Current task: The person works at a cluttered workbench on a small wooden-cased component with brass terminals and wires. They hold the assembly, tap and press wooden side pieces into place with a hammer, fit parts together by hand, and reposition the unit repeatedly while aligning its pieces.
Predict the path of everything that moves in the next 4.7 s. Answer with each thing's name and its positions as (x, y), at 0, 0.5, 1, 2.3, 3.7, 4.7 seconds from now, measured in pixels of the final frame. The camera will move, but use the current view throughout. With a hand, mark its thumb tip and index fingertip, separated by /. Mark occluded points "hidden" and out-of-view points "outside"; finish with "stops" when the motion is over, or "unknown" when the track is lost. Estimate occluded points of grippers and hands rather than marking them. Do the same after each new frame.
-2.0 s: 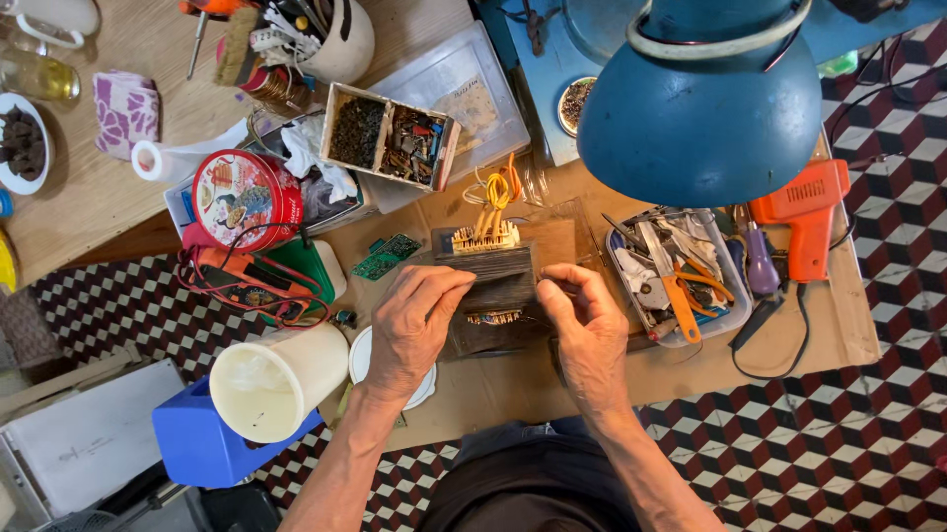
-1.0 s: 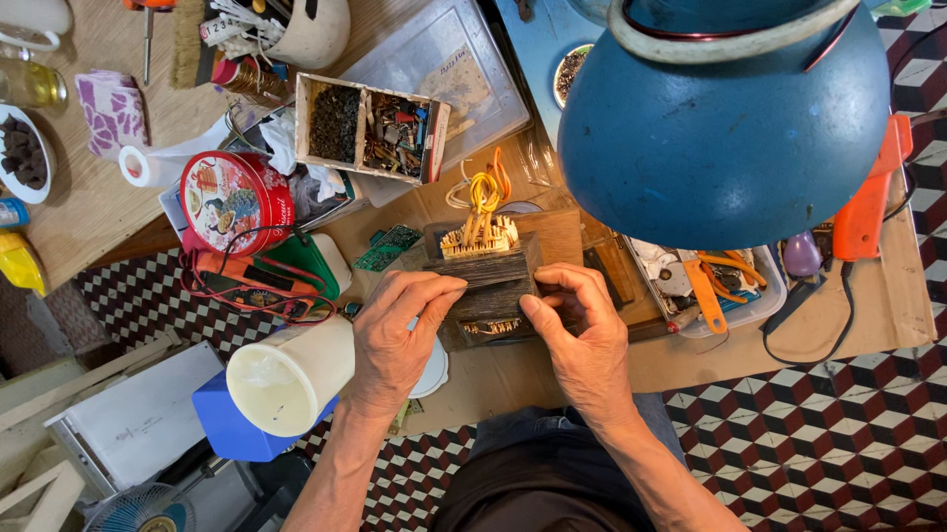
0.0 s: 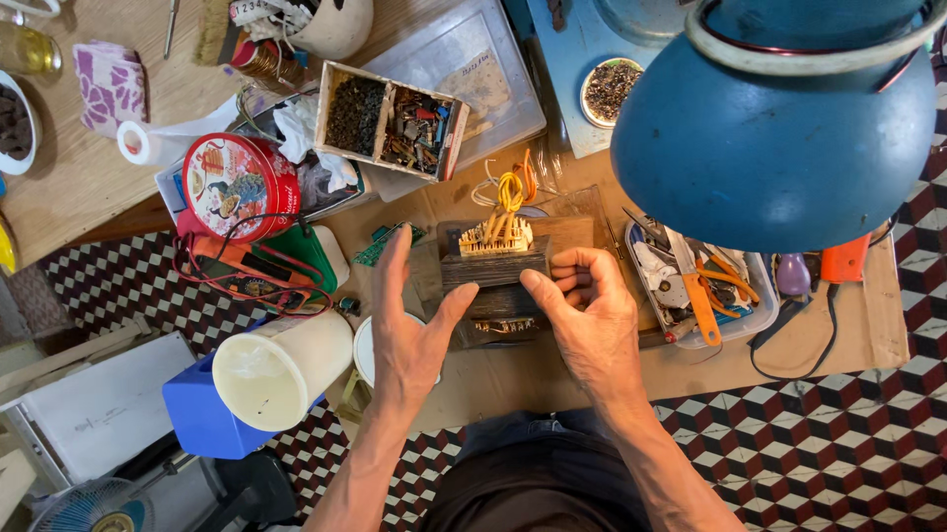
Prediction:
thin dark metal strip: hidden hidden hidden (589, 308) (537, 297) (526, 287)
left hand: (468, 287)/(406, 227) (462, 273)/(463, 239) (406, 327)/(406, 292) (522, 318)/(536, 304) (505, 312)/(510, 292) (496, 299)/(502, 277)
right hand: (529, 277)/(555, 262) (528, 258)/(548, 248) (549, 300)/(571, 287) (590, 316)/(591, 309) (569, 300)/(571, 287) (546, 301)/(555, 288)

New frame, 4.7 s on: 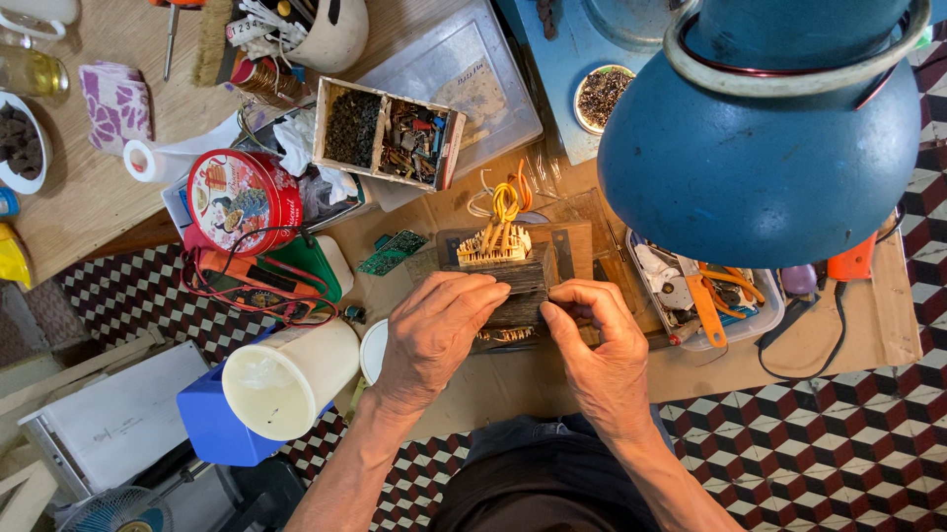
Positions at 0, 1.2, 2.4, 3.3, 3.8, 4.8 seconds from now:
laminated transformer with yellow wires: (500, 282) (497, 287) (499, 307) (500, 287) stops
thin dark metal strip: hidden hidden (572, 325) (508, 291) stops
left hand: (496, 308)/(501, 287) (478, 292)/(454, 249) (532, 344)/(490, 288) (477, 302)/(473, 288) (476, 300)/(475, 287) (476, 309)/(486, 286)
right hand: (545, 310)/(554, 296) (536, 286)/(553, 275) (595, 348)/(596, 322) (540, 317)/(554, 301) stops

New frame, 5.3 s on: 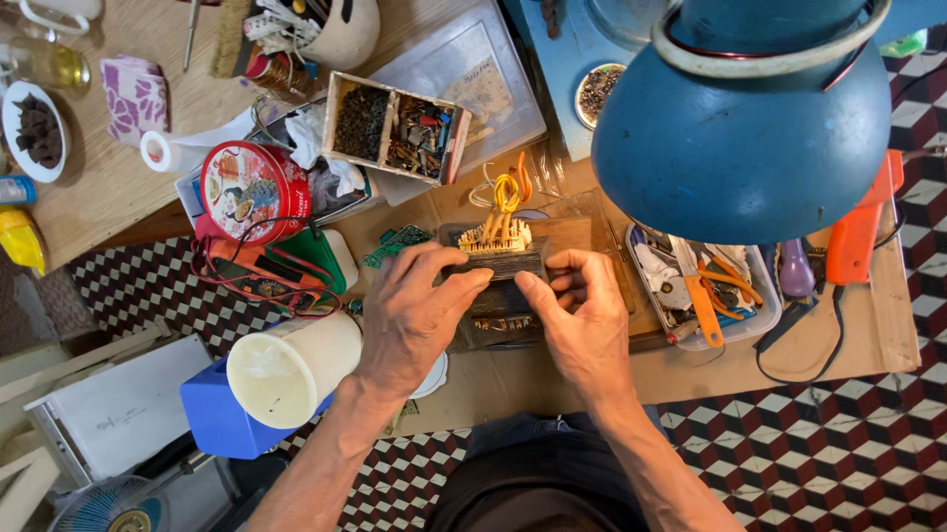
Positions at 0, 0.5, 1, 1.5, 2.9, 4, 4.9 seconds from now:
thin dark metal strip: hidden hidden hidden (559, 334) (523, 306) (512, 280) hidden
left hand: (474, 294)/(481, 271) (475, 280)/(455, 237) (474, 271)/(466, 231) (469, 273)/(454, 223) (479, 328)/(481, 304) (477, 295)/(481, 274) (463, 277)/(457, 242)
right hand: (523, 282)/(550, 266) (531, 270)/(551, 256) (526, 261)/(553, 251) (551, 302)/(572, 288) (564, 318)/(574, 294) (549, 300)/(557, 283) (544, 270)/(556, 268)

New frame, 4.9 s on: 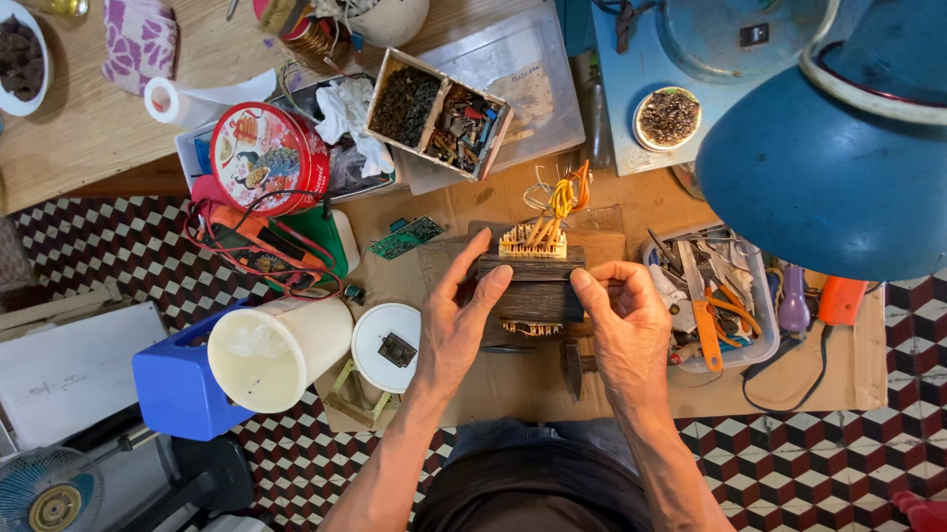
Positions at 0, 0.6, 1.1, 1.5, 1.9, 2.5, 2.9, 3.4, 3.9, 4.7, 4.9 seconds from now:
thin dark metal strip: hidden hidden hidden hidden (661, 301) (566, 287) stops
left hand: (501, 276)/(489, 240) (500, 266)/(501, 233) (499, 276)/(466, 233) (503, 294)/(462, 249) (518, 306)/(501, 264) (538, 304)/(547, 279) (533, 300)/(538, 281) (531, 294)/(537, 278) (523, 298)/(539, 277) (516, 298)/(534, 275) (522, 305)/(540, 275)
right hand: (579, 279)/(588, 278) (597, 271)/(595, 267) (588, 292)/(603, 287) (618, 277)/(621, 264) (661, 312)/(671, 289) (597, 299)/(597, 285) (591, 300)/(588, 291) stops

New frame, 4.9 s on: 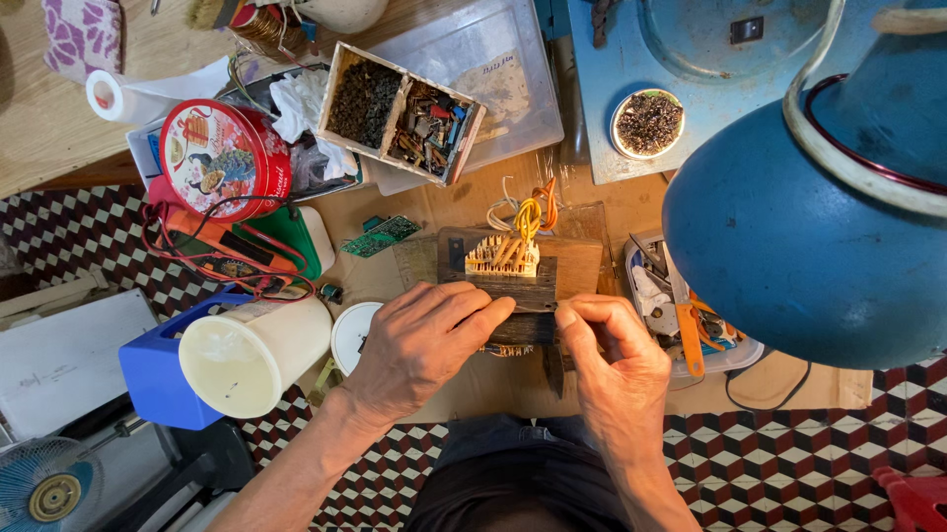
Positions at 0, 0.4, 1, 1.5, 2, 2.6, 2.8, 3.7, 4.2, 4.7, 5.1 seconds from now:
left hand: (487, 330)/(505, 300) (476, 336)/(507, 302) (486, 335)/(528, 294) (492, 336)/(524, 295) (498, 311)/(523, 289) (496, 332)/(525, 295) (496, 330)/(534, 287) (478, 278)/(484, 246) (484, 311)/(479, 302) (468, 315)/(487, 296) (488, 321)/(497, 304)
right hand: (564, 316)/(563, 311) (568, 317)/(565, 312) (572, 318)/(567, 313) (536, 342)/(561, 299) (536, 341)/(559, 303) (536, 341)/(558, 302) (536, 340)/(559, 302) (555, 280)/(557, 258) (549, 326)/(565, 286) (541, 331)/(558, 292) (540, 334)/(559, 294)

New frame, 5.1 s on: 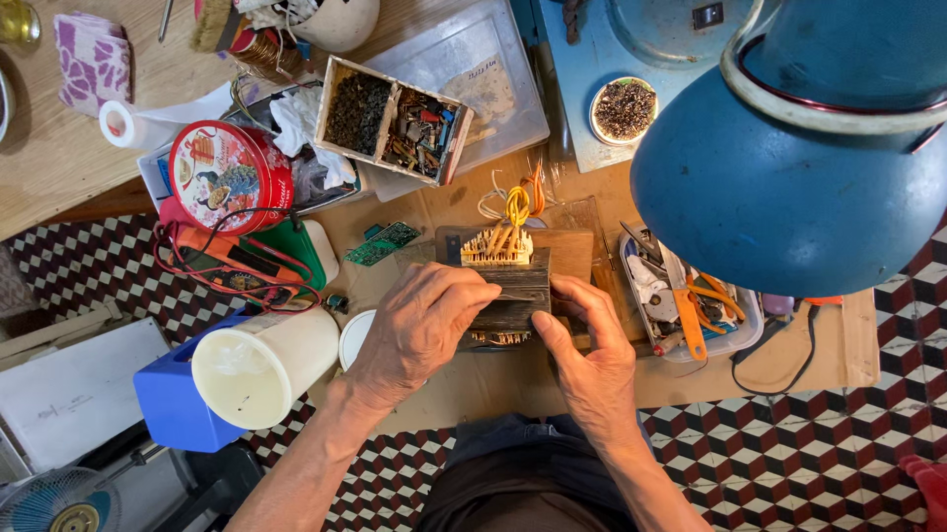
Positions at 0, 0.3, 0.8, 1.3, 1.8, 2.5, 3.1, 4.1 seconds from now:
left hand: (486, 309)/(492, 290) (481, 303)/(482, 285) (482, 303)/(480, 287) (480, 314)/(492, 288) (479, 317)/(494, 288) (470, 323)/(498, 284) (474, 311)/(499, 278) (482, 266)/(473, 231)
right hand: (537, 320)/(554, 281) (539, 321)/(555, 281) (540, 325)/(564, 286) (540, 326)/(563, 290) (539, 325)/(561, 288) (540, 325)/(562, 288) (539, 319)/(558, 279) (588, 376)/(569, 343)

